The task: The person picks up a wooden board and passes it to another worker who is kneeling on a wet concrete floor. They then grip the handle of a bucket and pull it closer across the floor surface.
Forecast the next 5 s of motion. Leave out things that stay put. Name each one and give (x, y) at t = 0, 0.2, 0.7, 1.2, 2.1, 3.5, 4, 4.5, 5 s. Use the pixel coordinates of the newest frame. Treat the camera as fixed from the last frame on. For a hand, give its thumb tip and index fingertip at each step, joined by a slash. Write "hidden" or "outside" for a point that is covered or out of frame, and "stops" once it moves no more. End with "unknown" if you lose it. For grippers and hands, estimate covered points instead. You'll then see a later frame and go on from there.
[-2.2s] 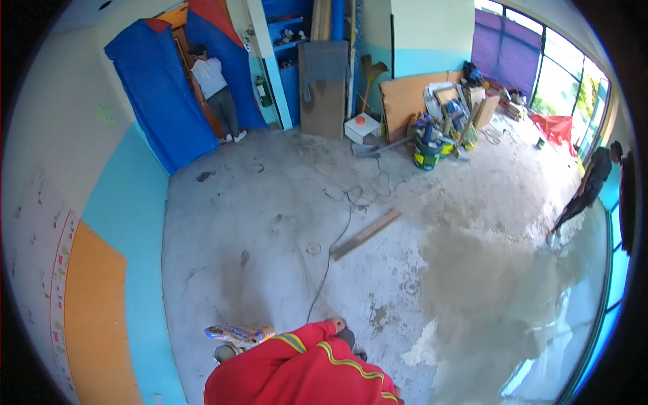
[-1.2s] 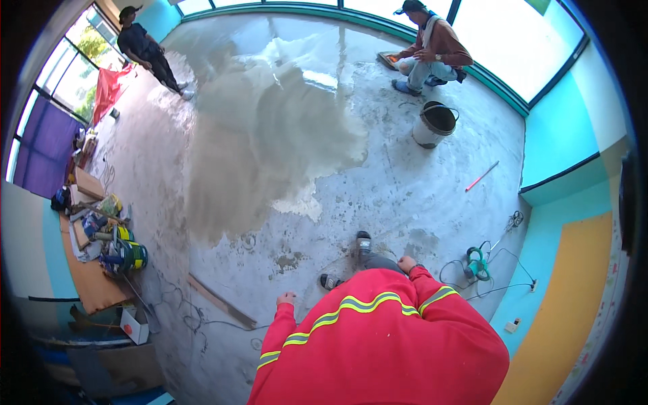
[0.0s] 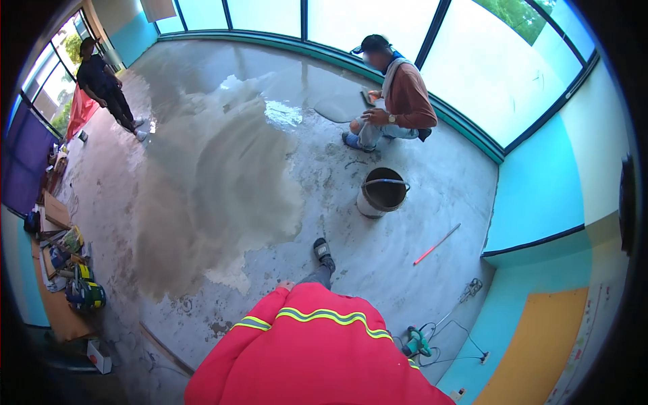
left hand: (296, 280)/(292, 281) (305, 263)/(300, 263) (323, 214)/(321, 216) (298, 242)/(297, 247) (303, 241)/(301, 243) stops
right hand: (362, 313)/(364, 312) (372, 300)/(373, 299) (386, 248)/(386, 248) (387, 226)/(386, 228) (381, 240)/(381, 242) stops

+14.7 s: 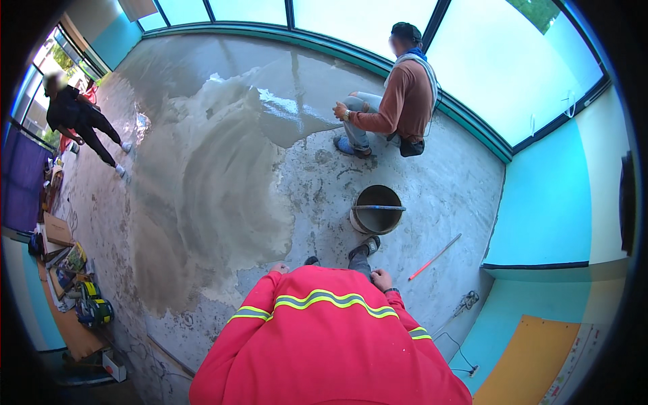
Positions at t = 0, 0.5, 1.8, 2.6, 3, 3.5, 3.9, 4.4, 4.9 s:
left hand: (290, 265)/(287, 265) (291, 264)/(288, 264) (292, 265)/(289, 265) (300, 302)/(302, 305) (313, 335)/(316, 337) (265, 371)/(268, 370) (270, 376)/(275, 375) (205, 394)/(209, 394) (185, 376)/(185, 374)
right hand: (371, 270)/(371, 270) (371, 269)/(371, 268) (373, 268)/(373, 268) (362, 228)/(361, 228) (348, 240)/(349, 239) (318, 288)/(320, 283) (246, 302)/(249, 301) (187, 331)/(190, 328) (180, 366)/(178, 353)

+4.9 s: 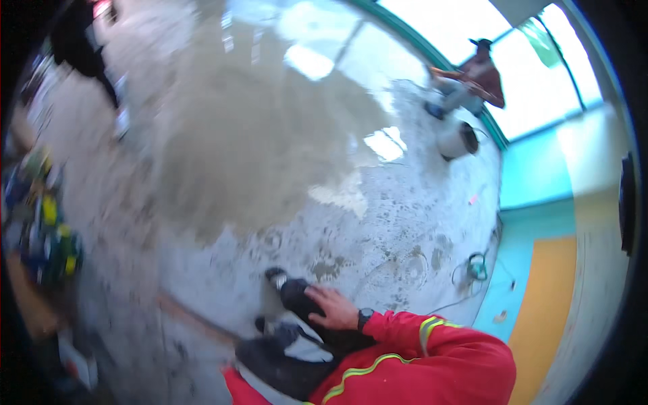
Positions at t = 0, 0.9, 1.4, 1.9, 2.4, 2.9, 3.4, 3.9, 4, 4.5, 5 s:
long wooden board: (200, 323) (181, 302) (171, 294) (185, 285) (181, 300) (162, 341) (459, 218) (514, 154) (514, 143) (520, 101) (520, 89)
left hand: (229, 355)/(223, 353) (220, 308)/(213, 305) (202, 317)/(196, 321) (218, 310)/(213, 313) (216, 321)/(210, 326) (201, 336)/(187, 333) (380, 229)/(375, 220) (479, 158)/(473, 151) (482, 147)/(476, 142) (496, 103)/(492, 99) (495, 89)/(490, 87)
right hand: (316, 314)/(313, 287) (287, 295)/(291, 272) (292, 291)/(298, 266) (299, 283)/(308, 258) (297, 292)/(296, 264) (357, 324)/(359, 310) (431, 277)/(429, 271) (443, 334)/(441, 337) (442, 323)/(439, 326) (476, 259)/(471, 261) (508, 221)/(504, 222)

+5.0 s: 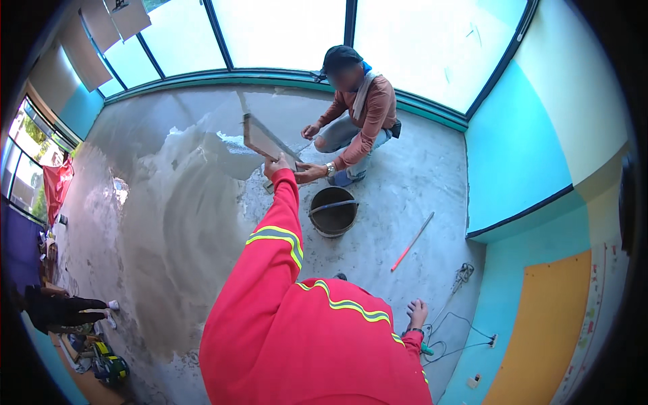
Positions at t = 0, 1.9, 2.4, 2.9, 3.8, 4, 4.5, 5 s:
long wooden board: (269, 143) (311, 128) stops
left hand: (281, 150)/(276, 152) (266, 331)/(269, 333) (280, 341)/(279, 345) (278, 341)/(277, 345) (281, 336)/(278, 338) (280, 338)/(278, 340) (269, 336)/(268, 337) (274, 309)/(271, 309)
right hand: (415, 300)/(414, 299) (337, 308)/(343, 309) (343, 308)/(348, 305) (339, 305)/(343, 302) (345, 303)/(349, 302) (346, 303)/(349, 301) (346, 301)/(350, 298) (336, 236)/(338, 234)

